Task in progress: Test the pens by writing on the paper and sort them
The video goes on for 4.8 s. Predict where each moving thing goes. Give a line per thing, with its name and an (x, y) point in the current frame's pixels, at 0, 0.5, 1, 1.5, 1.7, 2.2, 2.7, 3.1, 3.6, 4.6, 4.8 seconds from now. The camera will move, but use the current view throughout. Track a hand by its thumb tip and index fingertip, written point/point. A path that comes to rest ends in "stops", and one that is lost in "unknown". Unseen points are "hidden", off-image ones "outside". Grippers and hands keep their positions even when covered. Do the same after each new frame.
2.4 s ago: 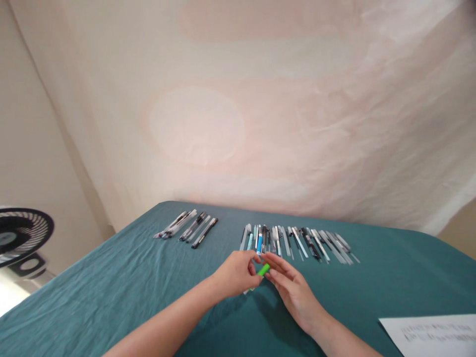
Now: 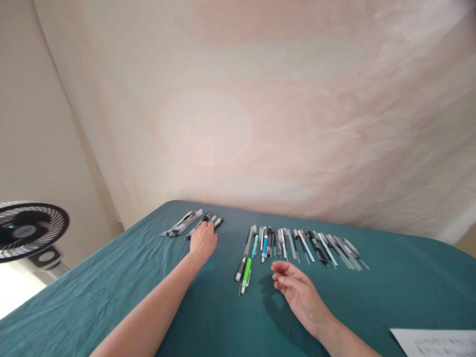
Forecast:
black pen barrel: (215, 225) (215, 232) (280, 281) (284, 299) (283, 292) (283, 295) (281, 307) (287, 291) (282, 285) (266, 275) (269, 275)
black pen cap: (219, 221) (223, 225) (292, 256) (283, 265) (284, 263) (284, 265) (279, 262) (261, 273) (254, 270) hidden hidden
gold pen tip: hidden hidden hidden hidden hidden hidden (287, 274) (293, 283) (288, 279) (257, 245) (257, 244)
left hand: (216, 233)/(214, 230) (217, 234)/(215, 235) (279, 280)/(278, 287) (287, 274)/(293, 288) (287, 270)/(288, 285) (286, 270)/(286, 286) (286, 279)/(293, 292) (290, 288)/(299, 303) (286, 283)/(296, 297) (262, 250)/(266, 254) (263, 248)/(266, 249)
right hand: (281, 279)/(277, 266) (280, 278)/(277, 266) (294, 259)/(280, 256) (287, 262)/(279, 265) (288, 261)/(283, 266) (289, 262)/(283, 266) (283, 262)/(280, 259) (256, 265)/(264, 267) (253, 265)/(261, 268) (276, 267)/(276, 277) (275, 277)/(271, 292)

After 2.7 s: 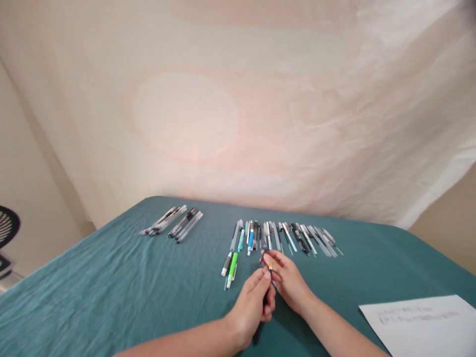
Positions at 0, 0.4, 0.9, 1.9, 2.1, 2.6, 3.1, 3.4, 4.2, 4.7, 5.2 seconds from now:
black pen barrel: (265, 300) (273, 285) (268, 281) (251, 271) (254, 270) (260, 268) (260, 267) (266, 271) (266, 262) (265, 261) (269, 257)
black pen cap: (263, 256) (246, 268) (239, 265) hidden hidden hidden (244, 264) stops
gold pen tip: (271, 267) (276, 275) (271, 272) (242, 240) (242, 239) (254, 240) (254, 244) hidden hidden hidden hidden
left hand: (270, 272)/(277, 284) (274, 281)/(282, 294) (270, 276)/(279, 289) (246, 245)/(251, 248) (248, 243)/(251, 244) (253, 240)/(261, 240) (255, 241)/(260, 245) (253, 240)/(258, 241) (255, 241)/(257, 244) (252, 240)/(255, 243) (249, 260)/(246, 261)
right hand: (268, 255)/(265, 253) (241, 260)/(249, 262) (239, 260)/(246, 263) (260, 261)/(261, 270) (259, 271)/(255, 285) (263, 275)/(255, 283) (260, 280)/(265, 286) (270, 267)/(262, 279) (267, 267)/(270, 274) (268, 265)/(265, 273) (272, 260)/(268, 269)

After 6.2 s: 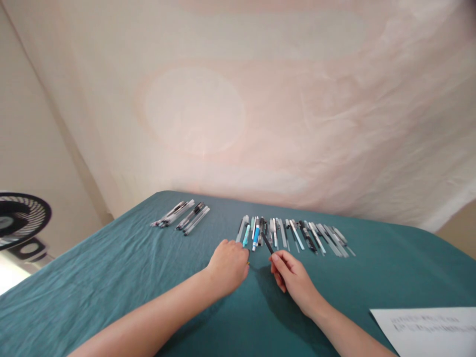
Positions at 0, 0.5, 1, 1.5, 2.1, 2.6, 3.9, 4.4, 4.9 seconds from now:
black pen barrel: (271, 253) (271, 253) (271, 253) (271, 251) (271, 251) (269, 257) (267, 256) (267, 262) (273, 261)
thin ink refill: hidden hidden hidden hidden hidden hidden (242, 265) (251, 279) (261, 292)
left hand: (250, 264)/(244, 264) (248, 267)/(246, 269) (250, 269)/(246, 271) (251, 269)/(247, 271) (250, 269)/(243, 265) (260, 243)/(259, 236) (253, 235)/(251, 238) (253, 245)/(253, 244) (268, 292)/(269, 283)
right hand: (276, 256)/(272, 265) (275, 255)/(272, 264) (275, 256)/(272, 265) (276, 255)/(271, 264) (276, 256)/(272, 265) (272, 259)/(266, 269) (272, 259)/(267, 267) (268, 264)/(266, 270) (273, 266)/(271, 254)

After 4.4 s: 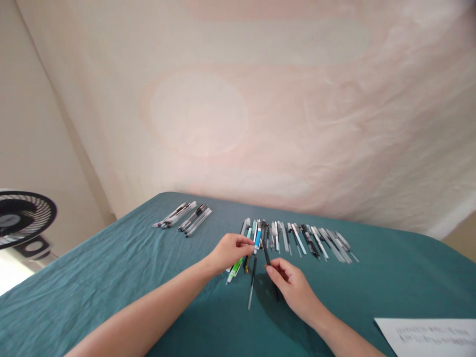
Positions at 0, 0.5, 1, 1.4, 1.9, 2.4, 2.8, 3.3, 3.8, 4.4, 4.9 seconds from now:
black pen barrel: (269, 266) (275, 265) (268, 271) (259, 271) (255, 276) (251, 268) (248, 280) stops
thin ink refill: (252, 283) (262, 297) (262, 274) (252, 269) (250, 270) (247, 284) (244, 298) (246, 289) stops
left hand: (255, 248)/(255, 248) (270, 297)/(271, 287) (263, 308)/(258, 298) (259, 309)/(254, 302) (244, 303)/(246, 297) (244, 301)/(247, 296) (248, 300)/(244, 286) (204, 222)/(198, 208) (198, 221)/(197, 217) stops
right hand: (270, 268)/(268, 275) (275, 271)/(273, 258) (273, 280)/(267, 274) (264, 287)/(259, 288) (261, 294)/(254, 293) (262, 297)/(254, 294) (261, 296)/(251, 289) (259, 295)/(250, 287) (250, 329)/(247, 292) (253, 311)/(247, 290) (259, 296)/(254, 278)

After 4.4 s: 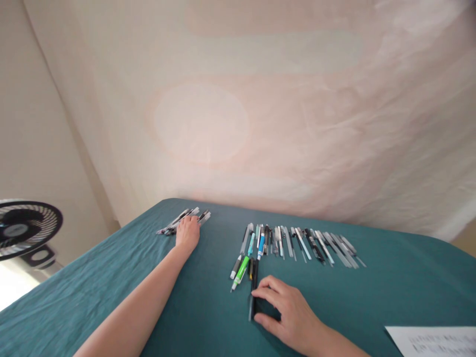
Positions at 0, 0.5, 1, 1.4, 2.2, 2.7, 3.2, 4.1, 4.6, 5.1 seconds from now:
clear pen with black grip: (201, 218) (201, 220) (202, 220) (208, 219) (283, 268) (284, 296) (277, 296) (255, 247) (261, 253) (307, 287)
clear pen cap: hidden hidden hidden (220, 208) (298, 255) (292, 259) (288, 258) (266, 263) hidden hidden
small silver pen tip: hidden hidden hidden hidden hidden hidden hidden (250, 218) (255, 224) (281, 253)
left hand: (200, 224)/(199, 220) (201, 225)/(198, 221) (201, 225)/(200, 222) (211, 220)/(210, 220) (295, 270)/(291, 279) (294, 266)/(293, 279) (290, 262)/(292, 278) (253, 226)/(259, 224) (257, 231)/(262, 228) (290, 264)/(292, 258)
right hand: (259, 320)/(252, 297) (264, 304)/(259, 285) (266, 302)/(260, 287) (269, 291)/(264, 281) (300, 255)/(290, 256) (291, 258)/(285, 270) (289, 257)/(284, 267) (264, 255)/(269, 259) (272, 259)/(273, 265) (299, 289)/(298, 302)

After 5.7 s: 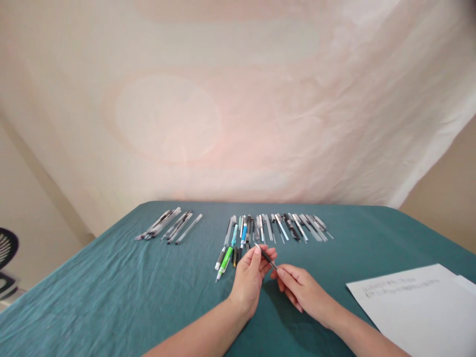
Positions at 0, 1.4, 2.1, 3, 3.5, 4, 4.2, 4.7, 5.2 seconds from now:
clear pen with black grip: (274, 267) (276, 269) (277, 271) (267, 253) (262, 254) (263, 254) (263, 253) (262, 263) (258, 262)
black ink refill: hidden hidden (263, 252) (258, 238) hidden hidden hidden (252, 242) (231, 227)
left hand: (259, 249)/(267, 249) (264, 253)/(269, 252) (249, 236)/(255, 237) (249, 253)/(244, 258) (248, 254)/(243, 260) (248, 257)/(246, 262) (250, 254)/(245, 261) (253, 240)/(255, 242) (216, 207)/(219, 211)
right hand: (278, 269)/(275, 283) (275, 273)/(278, 278) (275, 273)/(279, 278) (265, 252)/(266, 260) (260, 251)/(260, 260) (261, 250)/(260, 259) (262, 250)/(259, 258) (261, 255)/(258, 263) (256, 262)/(257, 267)

